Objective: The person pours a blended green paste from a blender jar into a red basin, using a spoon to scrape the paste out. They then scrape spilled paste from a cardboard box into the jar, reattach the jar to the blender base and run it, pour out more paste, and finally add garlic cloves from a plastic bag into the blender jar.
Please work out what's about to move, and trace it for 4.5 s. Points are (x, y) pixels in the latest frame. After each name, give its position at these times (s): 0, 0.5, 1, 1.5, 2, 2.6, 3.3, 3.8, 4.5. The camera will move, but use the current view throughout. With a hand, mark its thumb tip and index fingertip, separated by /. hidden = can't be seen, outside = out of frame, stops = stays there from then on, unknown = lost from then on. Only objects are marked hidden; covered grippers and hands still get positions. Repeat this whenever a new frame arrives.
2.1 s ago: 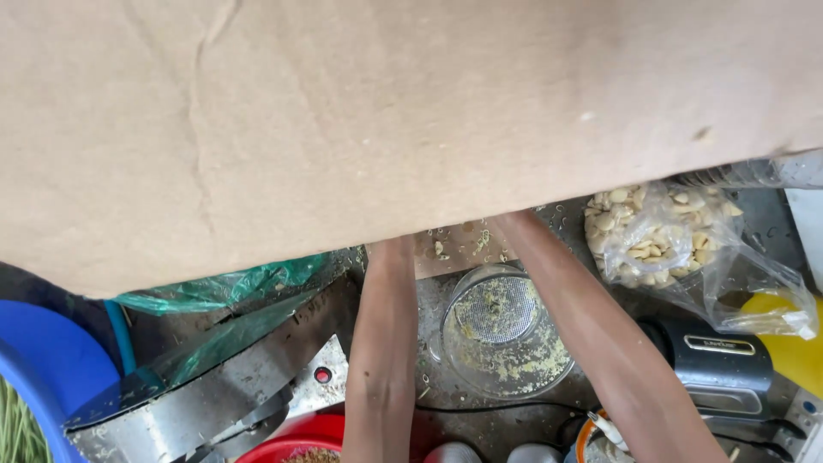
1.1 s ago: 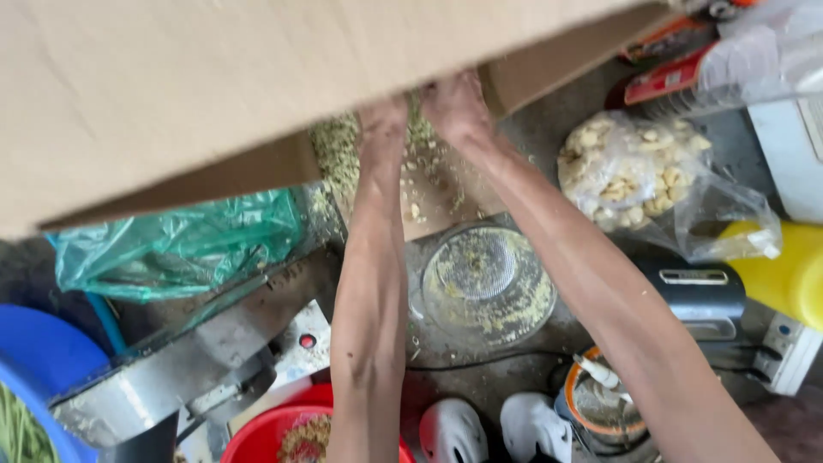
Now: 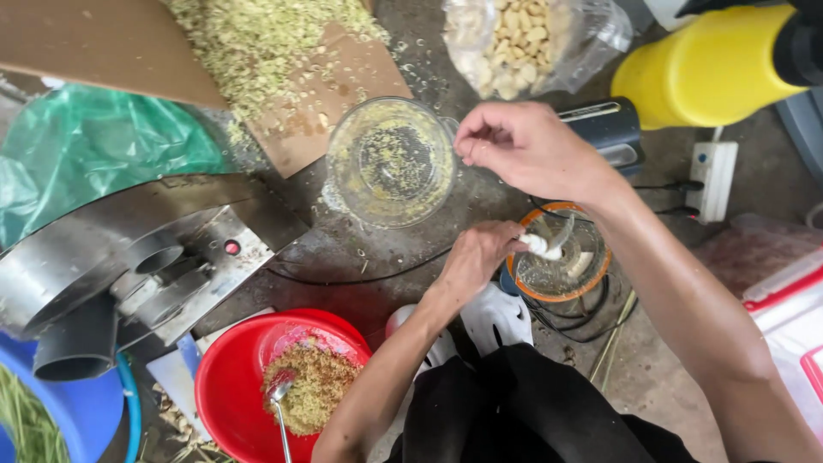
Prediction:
chopper blade with white shaft: (540, 246) (379, 169) (390, 172) (379, 179) (379, 179) (379, 179) hidden hidden hidden
left hand: (522, 247)/(516, 232) (368, 182)/(369, 175) (361, 177)/(374, 168) (245, 9)/(222, 7) (277, 15)/(268, 10) outside (373, 156)/(362, 147) (364, 155)/(365, 142) (280, 15)/outside
right hand: (466, 152)/(460, 147) (330, 92)/(324, 86) (318, 37)/(312, 35) outside outside outside (410, 147)/(409, 127) (410, 151)/(391, 129) (323, 42)/(321, 43)

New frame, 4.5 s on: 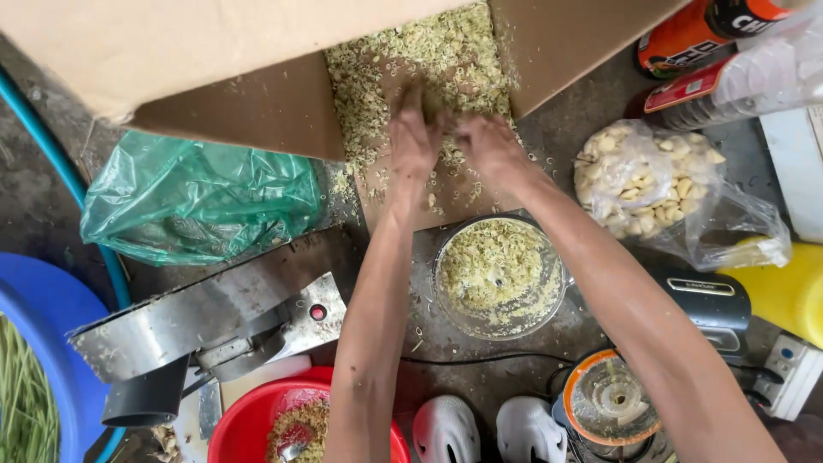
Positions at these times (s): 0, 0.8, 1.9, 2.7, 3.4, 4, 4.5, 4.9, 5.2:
large brown cardboard box: (373, 77) (373, 77) (373, 77) (373, 77) (373, 77) (373, 77) (390, 114) (410, 106) (393, 102)
left hand: (431, 102)/(426, 76) (367, 93)/(362, 77) (430, 82)/(411, 72) (474, 242)/(467, 217) (475, 301)/(486, 284) (479, 297)/(494, 286) (375, 215)/(352, 208) (354, 191)/(343, 180) (354, 161)/(309, 150)
right hand: (463, 142)/(457, 138) (486, 88)/(471, 69) (427, 68)/(423, 64) (502, 240)/(475, 213) (521, 284)/(512, 273) (513, 291)/(503, 268) (511, 185)/(516, 183) (518, 156)/(533, 144) (512, 132)/(534, 122)

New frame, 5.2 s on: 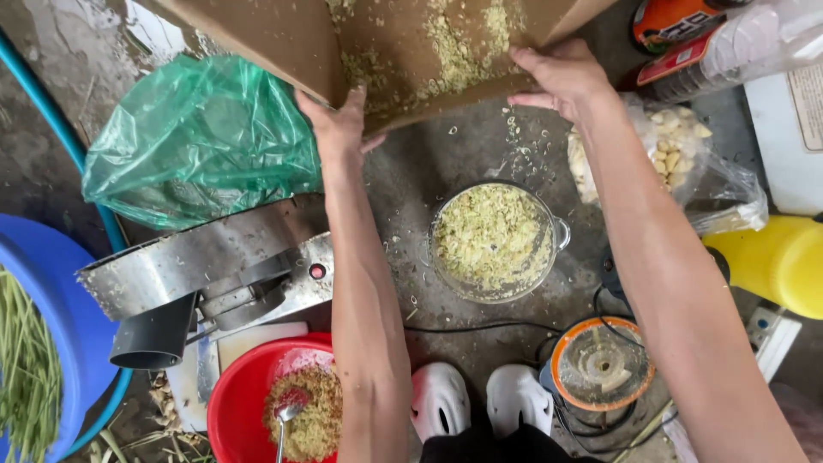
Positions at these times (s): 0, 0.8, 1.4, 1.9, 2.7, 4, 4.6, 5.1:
large brown cardboard box: (392, 51) (389, 47) (385, 46) (406, 54) (400, 57) (406, 75) (458, 58) (446, 60)
left hand: (354, 87)/(308, 78) (247, 52)/outside (202, 34)/(203, 33) (202, 0)/outside (381, 156)/(372, 124) (499, 36)/(439, 1) (522, 29)/outside (509, 40)/(500, 20)
right hand: (513, 56)/(535, 51) (502, 118)/(503, 94) (492, 146)/(495, 111) (495, 84)/(524, 123) (541, 40)/(535, 22) (598, 55)/(630, 2) (590, 89)/(569, 99) (576, 81)/(561, 83)

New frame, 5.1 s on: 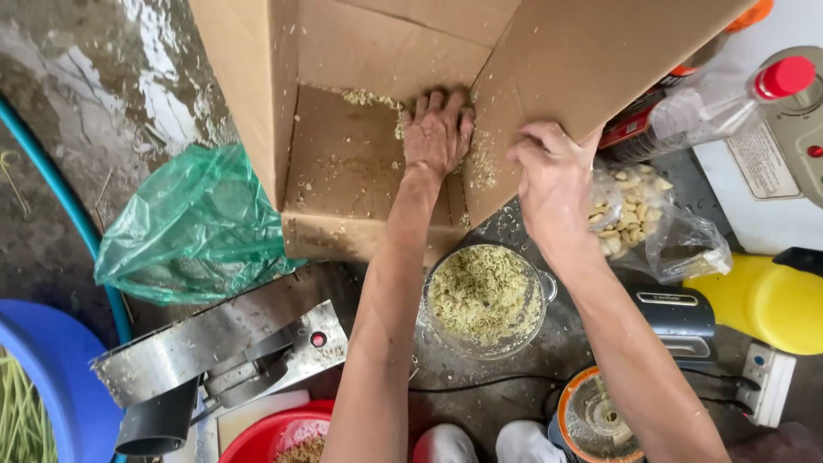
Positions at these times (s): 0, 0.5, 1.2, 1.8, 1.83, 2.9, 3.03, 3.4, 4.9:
large brown cardboard box: (411, 116) (397, 101) (384, 130) (368, 157) (368, 157) (368, 138) (374, 128) (374, 100) (383, 106)
left hand: (465, 104)/(456, 87) (451, 134)/(447, 105) (458, 138)/(454, 127) (498, 277)/(482, 247) (492, 277)/(481, 247) (447, 184)/(415, 125) (450, 159)/(414, 92) (357, 74)/(337, 56) (410, 110)/(419, 90)
right hand: (526, 144)/(514, 145) (515, 145)/(500, 134) (521, 128)/(502, 124) (514, 140)/(495, 134) (515, 139)/(496, 133) (505, 135)/(489, 131) (504, 135)/(487, 131) (504, 130)/(486, 123) (506, 130)/(493, 125)

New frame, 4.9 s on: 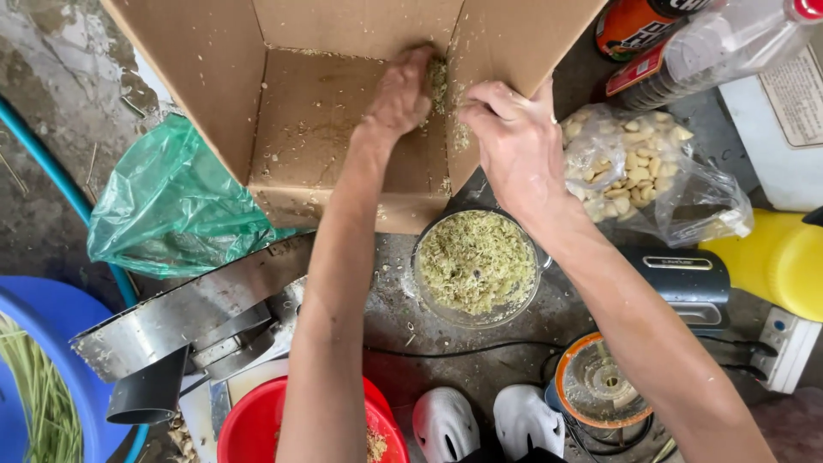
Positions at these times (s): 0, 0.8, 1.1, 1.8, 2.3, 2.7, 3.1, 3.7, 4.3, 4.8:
large brown cardboard box: (350, 100) (356, 99) (351, 101) (347, 109) (337, 125) (331, 126) (340, 133) (339, 124) (327, 115) (305, 109)
left hand: (402, 93)/(412, 71) (448, 101)/(441, 75) (431, 115)/(439, 94) (483, 241)/(479, 245) (447, 289)/(459, 262) (425, 221)/(441, 222) (397, 98)/(409, 104) (427, 131)/(436, 127) (451, 268)/(459, 267) (475, 277)/(488, 272)
right hand: (482, 121)/(467, 117) (483, 116)/(466, 110) (481, 118)/(464, 111) (477, 103)/(463, 100) (474, 113)/(461, 102) (471, 121)/(460, 114) (478, 121)/(461, 119) (464, 112)/(444, 100) (413, 49)/(428, 56) (506, 4)/(512, 22)

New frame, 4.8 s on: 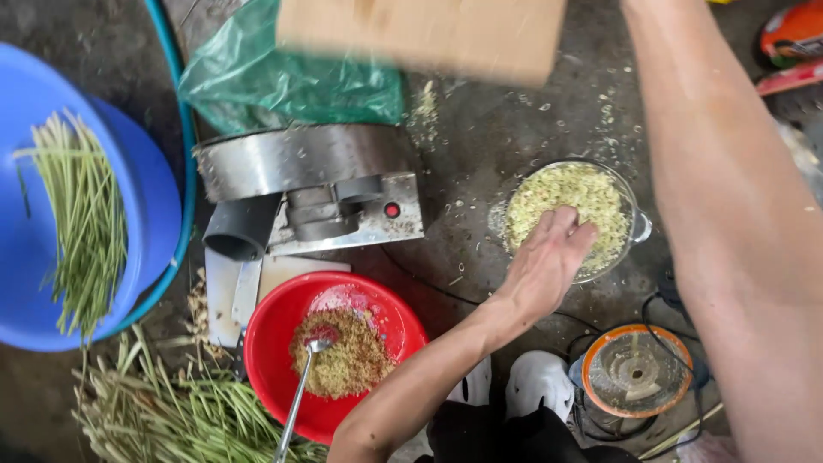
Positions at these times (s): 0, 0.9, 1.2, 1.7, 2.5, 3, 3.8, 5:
large brown cardboard box: (422, 36) hidden hidden outside stops
round chopper lid with orange seal: (635, 372) (635, 372) (635, 372) (630, 377) (631, 279) (564, 232) (564, 226) (628, 305)
dark grey chopper motor unit: (767, 321) (767, 321) (767, 321) (767, 321) (767, 321) (767, 321) (767, 321) (797, 344)
left hand: (574, 239)/(586, 239) (557, 251)/(559, 242) (533, 254)/(532, 243) (610, 370)/(584, 349) (550, 302)/(578, 281) (495, 269)/(519, 261) (481, 203)/(483, 193) (627, 369)/(637, 316)
right hand: outside/(682, 2) (599, 90)/(591, 103) (612, 210)/(613, 206) (640, 425)/(648, 417) (781, 293)/(690, 259) (612, 251)/(640, 234) (631, 226)/(627, 217) outside

